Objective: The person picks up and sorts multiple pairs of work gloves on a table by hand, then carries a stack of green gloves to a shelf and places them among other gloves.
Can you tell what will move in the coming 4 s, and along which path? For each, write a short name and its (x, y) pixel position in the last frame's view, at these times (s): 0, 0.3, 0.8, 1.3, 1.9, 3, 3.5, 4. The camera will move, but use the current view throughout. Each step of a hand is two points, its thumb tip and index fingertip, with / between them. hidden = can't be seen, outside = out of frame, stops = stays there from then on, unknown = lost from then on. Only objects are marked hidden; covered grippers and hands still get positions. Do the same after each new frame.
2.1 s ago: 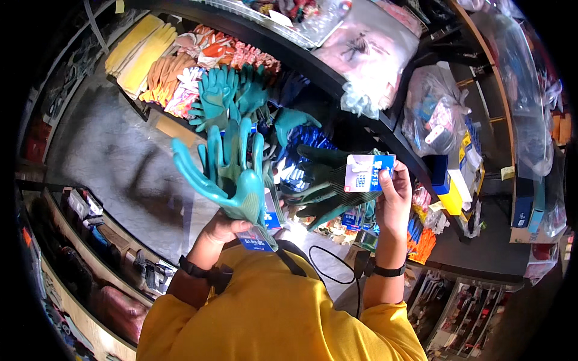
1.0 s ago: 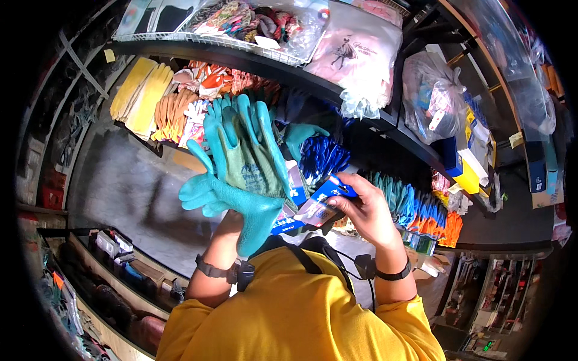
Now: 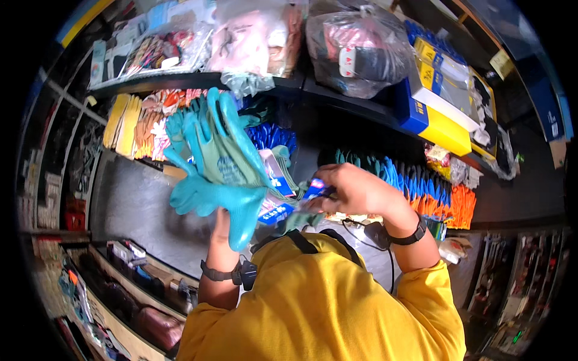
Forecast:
stack of green work gloves: (226, 167) (239, 196) (225, 208) (185, 200) (174, 182) (226, 199) (171, 206) (126, 225)
green glove pair with blue tag: (303, 215) (314, 163) (191, 143) (184, 182) (187, 180) (229, 194) (171, 206) (124, 227)
left hand: (239, 195)/(243, 178) (253, 203)/(258, 191) (231, 214)/(239, 212) (186, 198)/(205, 192) (169, 205)/(187, 193) (236, 230)/(239, 207) (179, 223)/(191, 214) (127, 233)/(141, 226)
right hand: (323, 201)/(318, 187) (327, 159)/(329, 150) (218, 178)/(214, 165) (209, 232)/(195, 219) (200, 180)/(198, 196) (239, 210)/(234, 188) (183, 226)/(179, 208) (195, 155)/(204, 159)

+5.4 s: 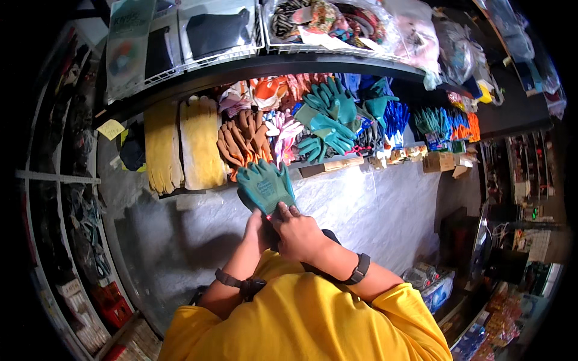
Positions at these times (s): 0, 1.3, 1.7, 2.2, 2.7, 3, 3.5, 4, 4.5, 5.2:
stack of green work gloves: (266, 191) (284, 271) (301, 263) (321, 219) (332, 231) (296, 246) (259, 237) (256, 177) (273, 155) (345, 124)
green glove pair with blue tag: (267, 187) (288, 265) (308, 258) hidden hidden hidden hidden hidden hidden hidden
green glove pair with blue tag: (327, 128) (311, 136) (323, 141) (337, 222) (344, 237) (310, 249) (273, 225) (265, 166) hidden hidden
green glove pair with blue tag: (336, 102) (336, 102) (336, 102) (336, 102) (336, 102) (336, 102) (335, 112) (334, 103) (303, 140) (357, 118)
left hand: (261, 197)/(284, 199) (302, 278)/(299, 274) (318, 271)/(314, 264) (331, 247)/(337, 236) (312, 250)/(331, 232) (307, 262)/(319, 254) (270, 253)/(286, 241) (269, 193)/(282, 195) (282, 174)/(287, 173) (333, 145)/(330, 148)
right hand: (284, 240)/(277, 216) (305, 135)/(308, 110) (316, 132)/(315, 118) (359, 242)/(346, 246) (371, 263)/(355, 262) (354, 253)/(342, 257) (339, 132)/(347, 120) (334, 135)/(329, 119) (304, 187)/(297, 161) (342, 190)/(328, 175)

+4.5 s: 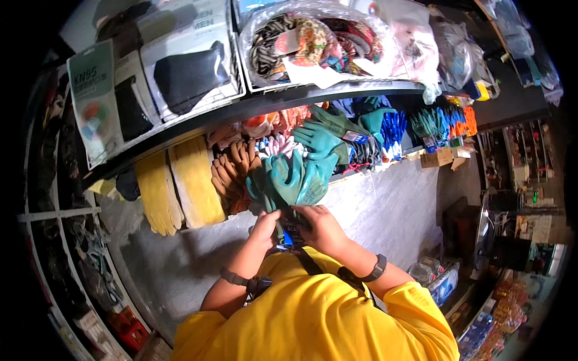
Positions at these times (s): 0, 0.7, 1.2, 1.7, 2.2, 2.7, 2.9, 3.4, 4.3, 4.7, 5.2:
stack of green work gloves: (269, 190) (341, 154) (338, 168) (284, 213) (269, 191) (283, 188) (290, 179) (299, 161) (288, 215) (274, 197) (267, 202)
green glove pair with blue tag: (298, 180) (352, 150) (350, 161) (289, 208) (273, 188) hidden hidden hidden hidden hidden hidden
green glove pair with blue tag: (336, 125) (336, 125) (336, 125) (332, 126) (352, 124) (302, 180) (301, 174) (301, 156) (288, 213) (271, 195) hidden
green glove pair with blue tag: (373, 122) (373, 122) (373, 122) (373, 122) (373, 122) (373, 122) (373, 122) (373, 122) (394, 109) (394, 149) (323, 183)
left hand: (281, 208)/(286, 206) (329, 182)/(327, 182) (344, 210)/(338, 201) (296, 237)/(301, 225) (275, 216)/(286, 208) (293, 200)/(307, 200) (297, 201)/(306, 197) (307, 192)/(305, 187) (294, 239)/(302, 230) (274, 221)/(291, 219) (281, 222)/(291, 217)
right hand: (304, 227)/(295, 202) (342, 226)/(327, 216) (374, 229)/(364, 230) (342, 135)/(341, 126) (354, 107)/(357, 100) (320, 201)/(324, 187) (317, 205)/(318, 185) (323, 191)/(321, 172) (391, 113)/(384, 103) (415, 131)/(414, 123) (340, 241)/(327, 234)

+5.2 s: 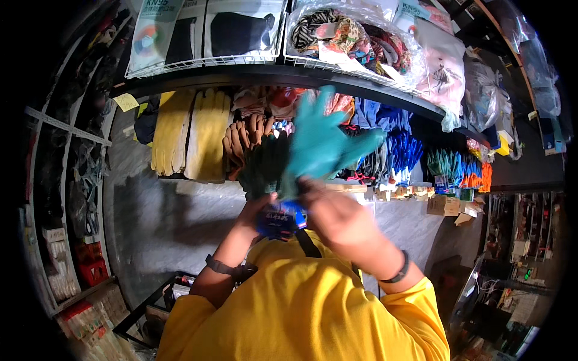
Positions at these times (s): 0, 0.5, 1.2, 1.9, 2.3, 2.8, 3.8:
stack of green work gloves: (266, 171) (277, 169) (280, 180) (262, 201) (275, 167) (337, 189) (427, 238)
green glove pair with blue tag: (321, 144) (284, 157) (278, 176) (260, 197) (275, 164) hidden hidden
green glove pair with blue tag: (337, 149) (337, 149) (337, 149) (337, 151) (377, 151) (338, 168) (423, 237)
left hand: (272, 194)/(284, 195) (271, 189)/(276, 179) (281, 202)/(293, 200) (265, 222)/(284, 219) (272, 185)/(281, 183) (324, 210)/(327, 204) (413, 251)/(407, 238)
right hand: (320, 214)/(309, 196) (280, 213)/(283, 185) (338, 176)/(333, 163) (354, 153)/(354, 148) (405, 155)/(407, 140) (330, 226)/(327, 202) (430, 257)/(441, 252)

